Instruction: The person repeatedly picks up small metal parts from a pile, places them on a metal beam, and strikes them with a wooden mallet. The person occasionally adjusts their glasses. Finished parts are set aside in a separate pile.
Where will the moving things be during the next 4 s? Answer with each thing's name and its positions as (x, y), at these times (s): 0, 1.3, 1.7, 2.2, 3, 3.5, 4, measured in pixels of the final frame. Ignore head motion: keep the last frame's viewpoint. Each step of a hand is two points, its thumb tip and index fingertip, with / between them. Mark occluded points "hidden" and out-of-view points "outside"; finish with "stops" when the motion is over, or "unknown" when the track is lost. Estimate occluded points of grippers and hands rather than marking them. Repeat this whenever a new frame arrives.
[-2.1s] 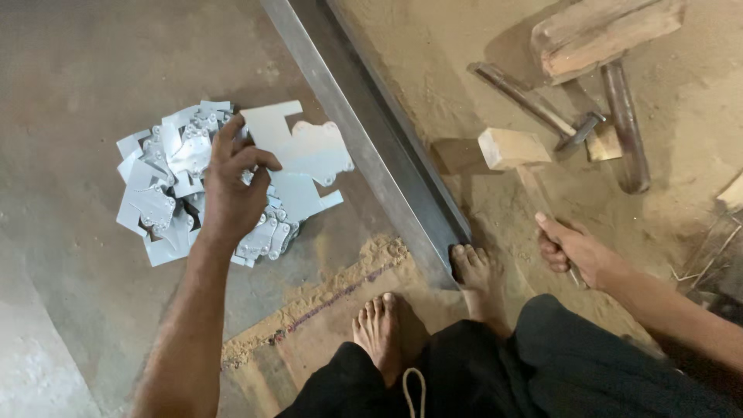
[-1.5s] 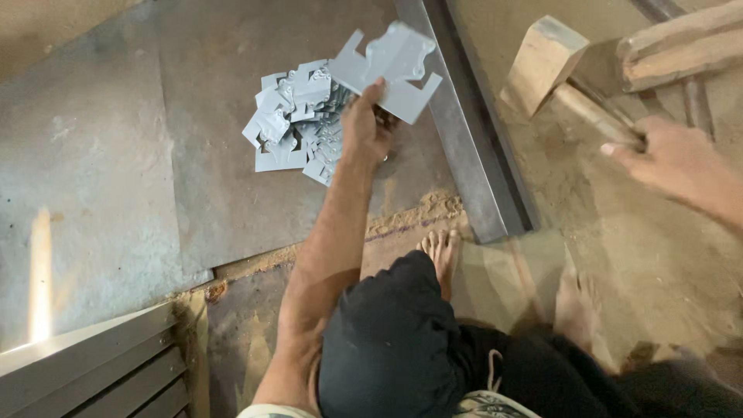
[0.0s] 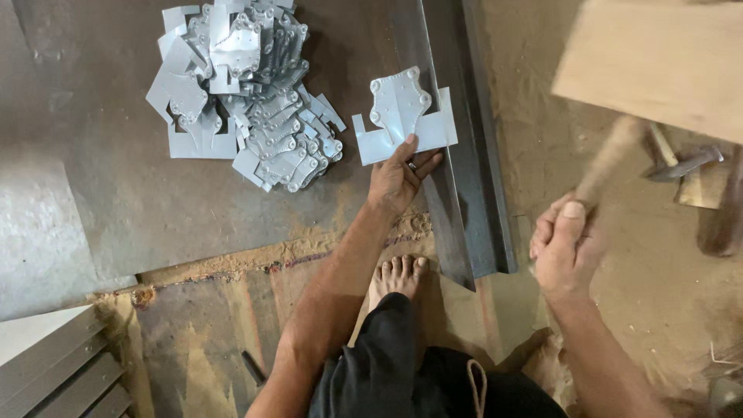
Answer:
light wooden mallet: (644, 99) (498, 166) (481, 145) (646, 75) (489, 160) (504, 160) (504, 160)
stamped metal plate: (403, 118) (394, 168) (395, 158) (413, 144) (270, 271) (271, 263) (271, 263)
left hand: (410, 139)/(413, 133) (408, 146)/(409, 118) (406, 137)/(404, 114) (424, 122)/(421, 103) (282, 250)/(284, 232) (330, 196)/(337, 179) (398, 210)/(412, 196)
right hand: (566, 203)/(546, 217) (502, 240)/(500, 260) (481, 213)/(502, 215) (574, 171)/(546, 188) (478, 220)/(495, 233) (586, 284)/(590, 278) outside

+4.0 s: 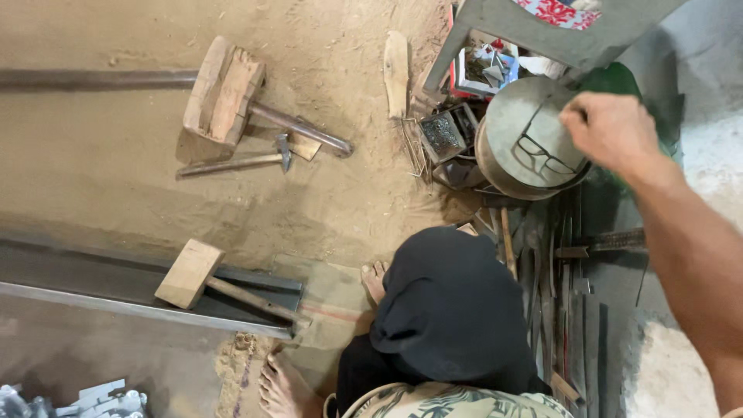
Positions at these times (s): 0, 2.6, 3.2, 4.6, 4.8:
light wooden mallet: (207, 281) (207, 281) (223, 265) (179, 278) (179, 278)
stamped metal plate: hidden hidden outside (154, 324) (134, 330)
left hand: (177, 386)/(172, 370) outside outside (178, 328)/(189, 312) (157, 325)/(163, 314)
right hand: (558, 116)/(567, 111) (267, 223)/(274, 206) (298, 290)/(297, 274) (191, 281)/(196, 287) (266, 291)/(274, 274)

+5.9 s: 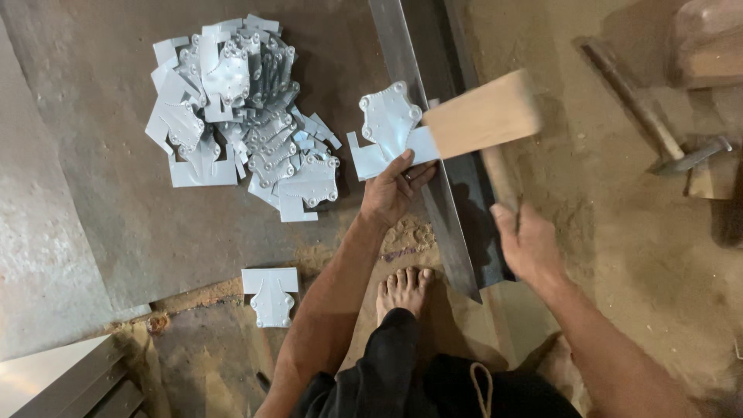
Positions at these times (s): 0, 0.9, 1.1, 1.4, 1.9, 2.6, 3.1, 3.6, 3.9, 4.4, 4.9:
light wooden mallet: (488, 137) (508, 175) (558, 130) (604, 174) (596, 126) (573, 127) stops
stamped metal plate: (392, 134) (413, 163) (416, 173) (414, 173) (414, 176) (278, 287) (211, 295) (217, 312) stops
stamped metal plate: (303, 186) (303, 186) (303, 186) (303, 186) (303, 186) (303, 186) (303, 186) (295, 179) (354, 179) (400, 137) (387, 131)
large worn wooden mallet: (713, 58) (713, 58) (713, 58) (713, 58) (713, 58) outside hidden hidden hidden (733, 259) hidden
left hand: (407, 154)/(412, 148) (397, 142)/(400, 124) (422, 146)/(426, 121) (415, 150)/(416, 126) (417, 150)/(416, 127) (275, 279)/(265, 249) (247, 297)/(231, 272) (286, 211)/(291, 203) (298, 195)/(301, 193) (415, 163)/(420, 151) (398, 148)/(404, 137)
right hand: (523, 200)/(522, 222) (516, 234)/(518, 262) (548, 214)/(546, 232) (537, 218)/(534, 234) (536, 198)/(521, 223) (717, 125)/outside unknown

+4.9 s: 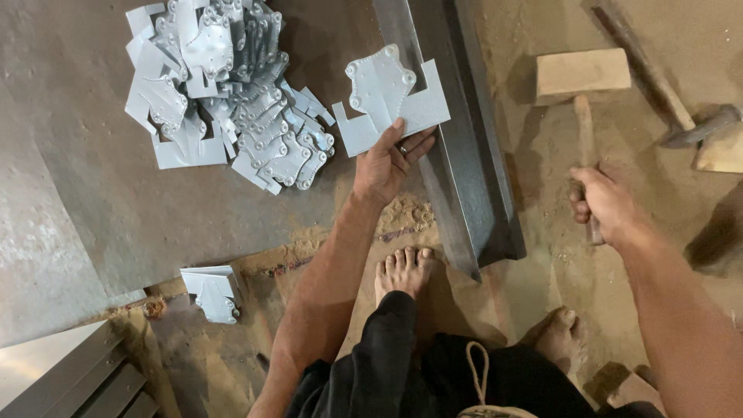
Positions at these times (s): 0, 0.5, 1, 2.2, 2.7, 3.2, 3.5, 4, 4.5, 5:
light wooden mallet: (583, 96) (582, 47) (490, 102) (505, 110) (584, 94) (490, 137) stops
stamped metal plate: (387, 104) (387, 104) (386, 103) (413, 151) (413, 150) (190, 271) (154, 262) stops
stamped metal plate: hidden hidden hidden hidden hidden hidden (287, 159) (293, 189) (368, 221) (375, 214)
stamped metal plate: hidden hidden hidden hidden hidden hidden hidden (292, 197) (387, 211) (387, 211)
stamped metal plate: hidden hidden hidden hidden hidden hidden hidden (277, 217) (379, 241) (379, 241)
left hand: (398, 123)/(404, 112) (398, 123)/(403, 112) (397, 124)/(402, 113) (415, 117)/(417, 94) (419, 117)/(419, 95) (244, 213)/(231, 187) (267, 186)/(274, 168) (229, 146)/(226, 144) (343, 267)/(334, 228) (363, 240)/(378, 227)
right hand: (580, 164)/(571, 174) (545, 177)/(534, 190) (528, 166)/(517, 205) (515, 198)/(525, 213) (543, 176)/(527, 208) (493, 208)/(506, 233) (493, 211)/(506, 241) (492, 214)/(514, 218) (471, 215)/(479, 201) (461, 224)/(473, 215)

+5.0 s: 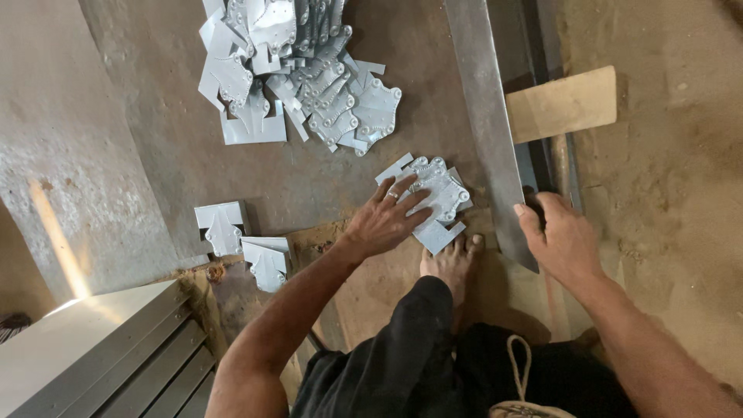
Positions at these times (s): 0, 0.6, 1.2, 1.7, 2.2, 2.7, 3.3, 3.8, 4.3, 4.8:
light wooden mallet: (563, 123) (563, 123) (606, 104) (635, 39) (677, 56) (703, 76) (615, 96) (682, 43) (599, 83) (562, 130)
stamped metal plate: (427, 195) (407, 120) (446, 81) (450, 79) (454, 78) (452, 77) (476, 125) (476, 128) (474, 129) (356, 206)
left hand: (412, 221)/(429, 209) (382, 140)/(378, 139) (451, 103)/(462, 91) (453, 102)/(463, 94) (456, 102)/(464, 92) (455, 100)/(464, 91) (481, 93)/(479, 66) (486, 97)/(487, 72) (480, 101)/(479, 77) (359, 174)/(364, 151)
right hand: (520, 210)/(533, 202) (549, 200)/(578, 196) (607, 188)/(603, 213) (598, 157)/(602, 179) (622, 141)/(597, 174) (616, 153)/(592, 189) (603, 178)/(598, 206) (615, 163)/(601, 189) (624, 151)/(599, 182) (565, 191)/(563, 225)

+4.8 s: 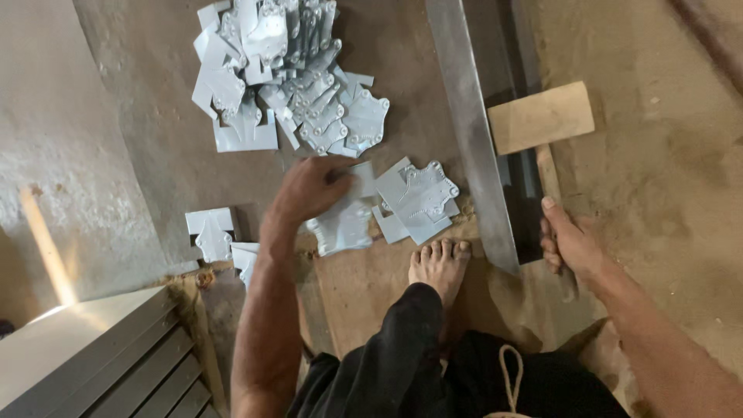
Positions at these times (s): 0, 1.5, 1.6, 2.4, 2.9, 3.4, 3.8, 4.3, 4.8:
light wooden mallet: (543, 139) (546, 147) (546, 147) (562, 100) (648, 92) (606, 133) (712, 78) (687, 110) (639, 95)
stamped metal plate: (344, 212) (266, 244) stops
stamped metal plate: (417, 197) (462, 144) (444, 117) (438, 110) (438, 109) (425, 116) (456, 144) stops
left hand: (347, 182)/(353, 159) (464, 174)/(475, 167) (454, 143)/(465, 134) (447, 131)/(454, 125) (447, 132)/(454, 124) (433, 118)/(448, 107) (470, 117)/(468, 88) stops
right hand: (548, 199)/(547, 232) (546, 154)/(563, 162) (537, 208)/(576, 194) (561, 179)/(577, 192) (615, 157)/(581, 190) (585, 190)/(572, 223) (635, 189)/(620, 206) (606, 183)/(579, 207) (607, 154)/(581, 186)

